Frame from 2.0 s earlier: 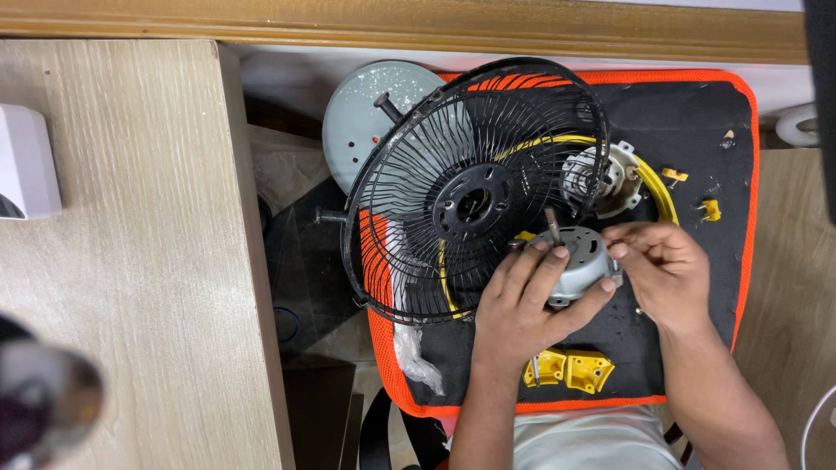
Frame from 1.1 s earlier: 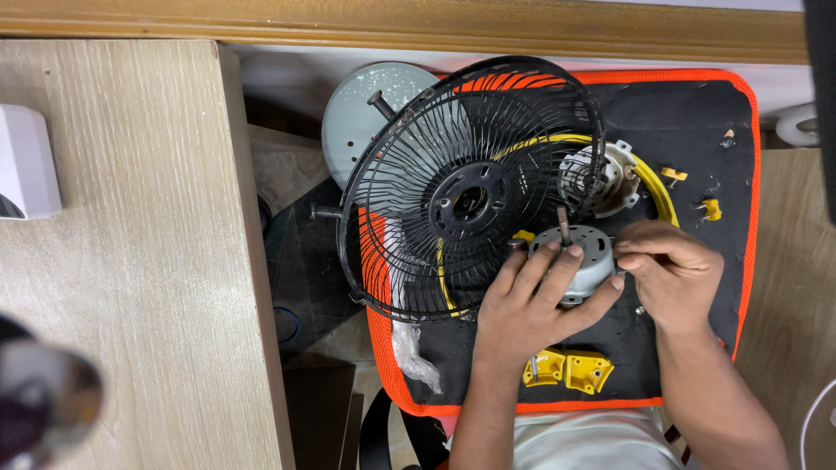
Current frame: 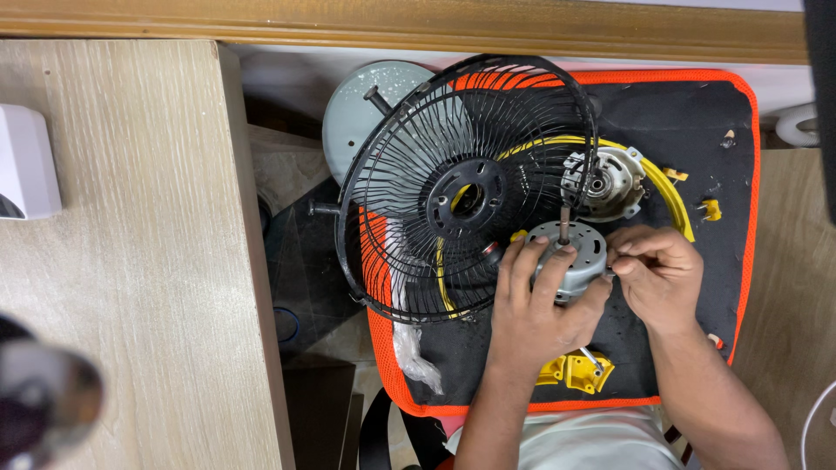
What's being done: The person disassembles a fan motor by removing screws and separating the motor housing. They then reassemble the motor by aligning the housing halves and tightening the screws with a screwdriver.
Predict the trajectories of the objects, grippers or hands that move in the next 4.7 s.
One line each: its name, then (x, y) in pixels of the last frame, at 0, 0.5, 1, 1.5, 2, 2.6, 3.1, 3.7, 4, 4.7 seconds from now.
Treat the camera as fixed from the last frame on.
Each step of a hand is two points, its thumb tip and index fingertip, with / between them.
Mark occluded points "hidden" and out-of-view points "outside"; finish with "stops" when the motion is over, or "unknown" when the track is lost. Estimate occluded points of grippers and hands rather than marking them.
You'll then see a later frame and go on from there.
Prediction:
left hand: (597, 288)/(601, 280) (596, 283)/(611, 272) (603, 281)/(616, 266) (602, 285)/(610, 271) (604, 278)/(608, 262) (603, 280)/(604, 268) (602, 291)/(605, 289) (609, 287)/(608, 281) (607, 291)/(611, 277) (608, 287)/(602, 279)

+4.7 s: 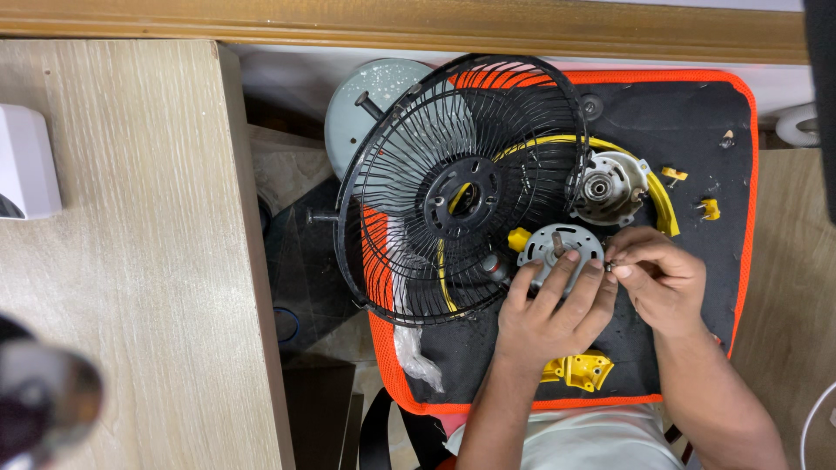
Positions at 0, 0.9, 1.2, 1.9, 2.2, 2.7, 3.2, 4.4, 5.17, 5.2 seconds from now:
left hand: (608, 288)/(602, 280) (603, 290)/(607, 278) (602, 286)/(609, 273) (605, 289)/(611, 272) (609, 286)/(614, 267) (605, 284)/(610, 267) (605, 277)/(607, 269) (606, 254)/(585, 239) (604, 251)/(584, 226) (604, 251)/(584, 226)
right hand: (619, 271)/(620, 262) (608, 274)/(618, 264) (618, 271)/(626, 260) (617, 278)/(646, 263) (618, 274)/(655, 259) (617, 276)/(639, 246) (618, 273)/(630, 249) (625, 276)/(614, 252) stops

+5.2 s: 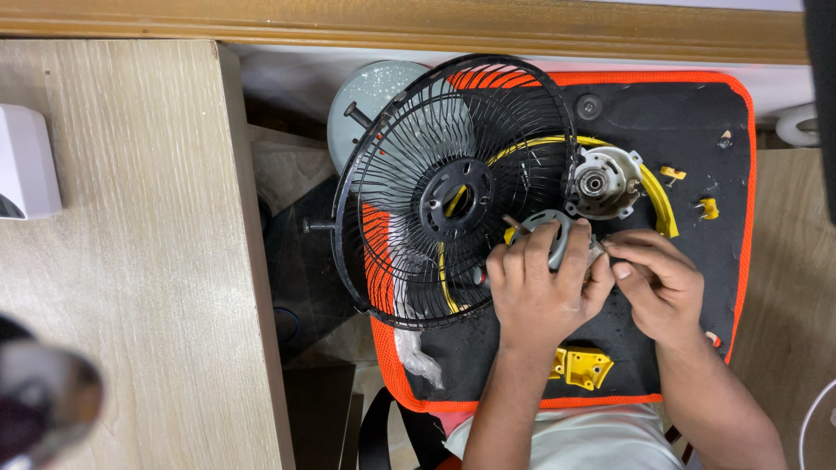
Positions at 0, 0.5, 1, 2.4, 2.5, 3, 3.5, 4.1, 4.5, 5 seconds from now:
left hand: (602, 250)/(582, 225) (597, 258)/(577, 224) (577, 270)/(567, 224) (570, 248)/(560, 237) (568, 250)/(560, 237) (565, 259)/(561, 239) (566, 251)/(555, 232) (561, 248)/(551, 230) (563, 237)/(547, 219) (557, 234)/(543, 215)
right hand: (616, 265)/(612, 248) (610, 274)/(605, 253) (580, 317)/(595, 246) (563, 296)/(589, 240) (562, 296)/(587, 240) (561, 297)/(586, 241) (563, 296)/(584, 241) (558, 296)/(580, 240) stops

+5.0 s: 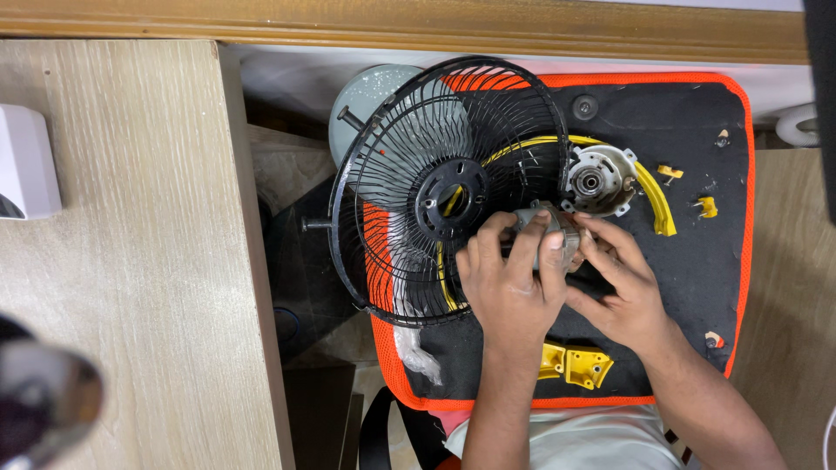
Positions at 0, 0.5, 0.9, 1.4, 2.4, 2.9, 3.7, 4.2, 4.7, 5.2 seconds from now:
left hand: (557, 233)/(542, 214) (565, 239)/(540, 213) (555, 241)/(525, 198) (545, 242)/(526, 201) (560, 249)/(549, 236) (555, 258)/(553, 221) (553, 259)/(553, 224) (553, 259)/(555, 229) (556, 270)/(561, 244) (556, 267)/(563, 227)

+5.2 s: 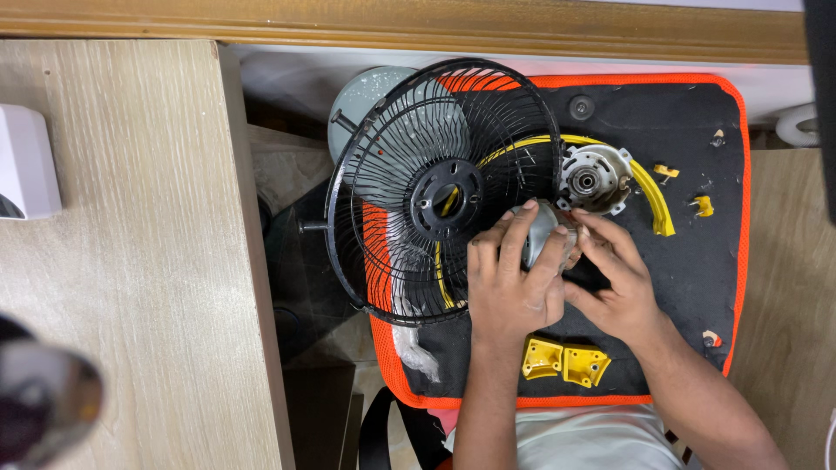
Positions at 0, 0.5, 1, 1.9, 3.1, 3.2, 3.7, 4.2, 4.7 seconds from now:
left hand: (554, 265)/(561, 225) (553, 266)/(557, 227) (556, 267)/(563, 233) (560, 267)/(566, 236) (563, 236)/(556, 228) (561, 235)/(559, 230) (567, 252)/(565, 241) (560, 248)/(557, 224) (558, 252)/(557, 227)

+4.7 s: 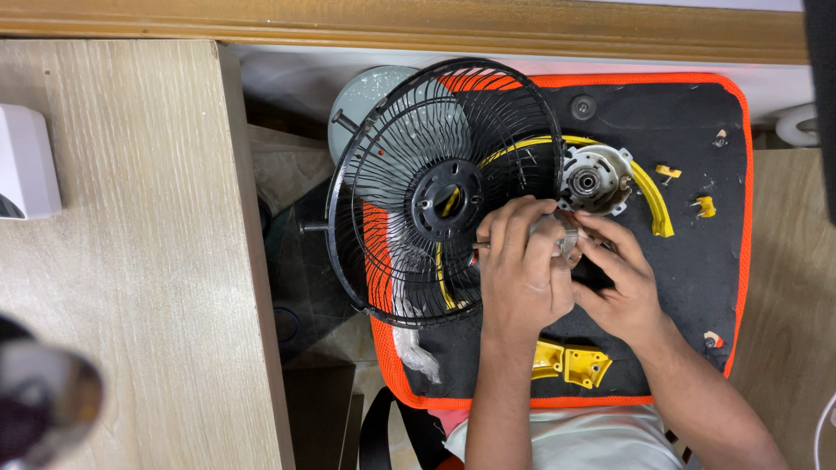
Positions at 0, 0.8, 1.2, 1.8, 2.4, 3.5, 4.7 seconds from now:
red and black screwdriver: (475, 260) (475, 260) (475, 260) (475, 260) (475, 260) (475, 260) (571, 303)
left hand: (559, 251)/(558, 226) (567, 256)/(565, 233) (564, 255)/(564, 230) (559, 256)/(559, 226) (571, 254)/(570, 235) (572, 258)/(570, 242) (550, 260)/(540, 247)
right hand: (557, 285)/(575, 237) (559, 286)/(576, 238) (558, 289)/(575, 239) (558, 288)/(575, 240) (560, 282)/(575, 243) (559, 279)/(574, 242) (575, 319)/(606, 309)

